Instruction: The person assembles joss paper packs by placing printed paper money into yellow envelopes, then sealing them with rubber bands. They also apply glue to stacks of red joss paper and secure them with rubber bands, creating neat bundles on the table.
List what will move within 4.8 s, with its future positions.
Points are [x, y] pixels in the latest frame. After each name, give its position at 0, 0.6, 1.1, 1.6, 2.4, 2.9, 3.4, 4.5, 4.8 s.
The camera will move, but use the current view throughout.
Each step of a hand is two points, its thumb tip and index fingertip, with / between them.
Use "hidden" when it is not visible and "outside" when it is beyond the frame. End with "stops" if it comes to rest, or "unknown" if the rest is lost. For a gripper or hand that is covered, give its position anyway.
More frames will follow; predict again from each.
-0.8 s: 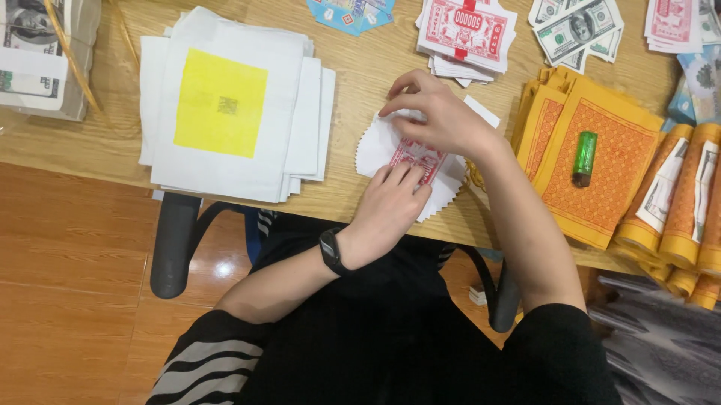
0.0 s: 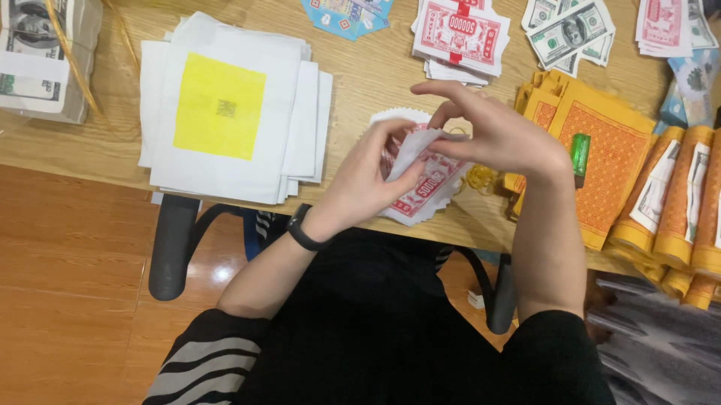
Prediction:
fanned stack of red joss paper: [426, 180] [410, 179] [410, 179] [408, 161] [407, 160] [407, 157] [410, 172] [482, 170] [481, 170]
small batch of red joss notes: [412, 149] [417, 131] [388, 104] [513, 22] [466, 46] stops
left hand: [422, 172]/[415, 133] [381, 141]/[392, 120] [361, 116]/[358, 93] [429, 183]/[430, 177] [426, 191]/[425, 185] [424, 198]/[429, 183] [427, 214]/[427, 192] [440, 134]/[445, 113] [447, 133]/[450, 112]
right hand: [433, 152]/[411, 90] [431, 147]/[436, 117] [425, 144]/[422, 140] outside [497, 0]/[496, 2] [426, 148]/[438, 138] [433, 183]/[433, 163] [484, 167]/[501, 135] [479, 170]/[499, 135]

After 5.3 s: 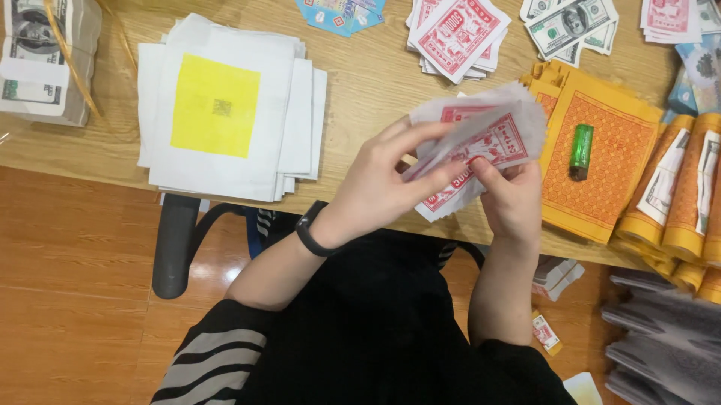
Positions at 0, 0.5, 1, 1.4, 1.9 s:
fanned stack of red joss paper: [473, 158] [439, 192] [406, 186] stops
small batch of red joss notes: hidden [468, 144] [471, 93] [435, 96] [482, 30]
left hand: [452, 163]/[456, 128] [423, 188]/[430, 168] [421, 114]/[407, 47] [402, 101]/[409, 79] [387, 102]/[377, 72]
right hand: [467, 160]/[487, 128] [476, 149]/[479, 135] [490, 108]/[506, 87] [442, 117]/[453, 88] [500, 48]/[496, 49]

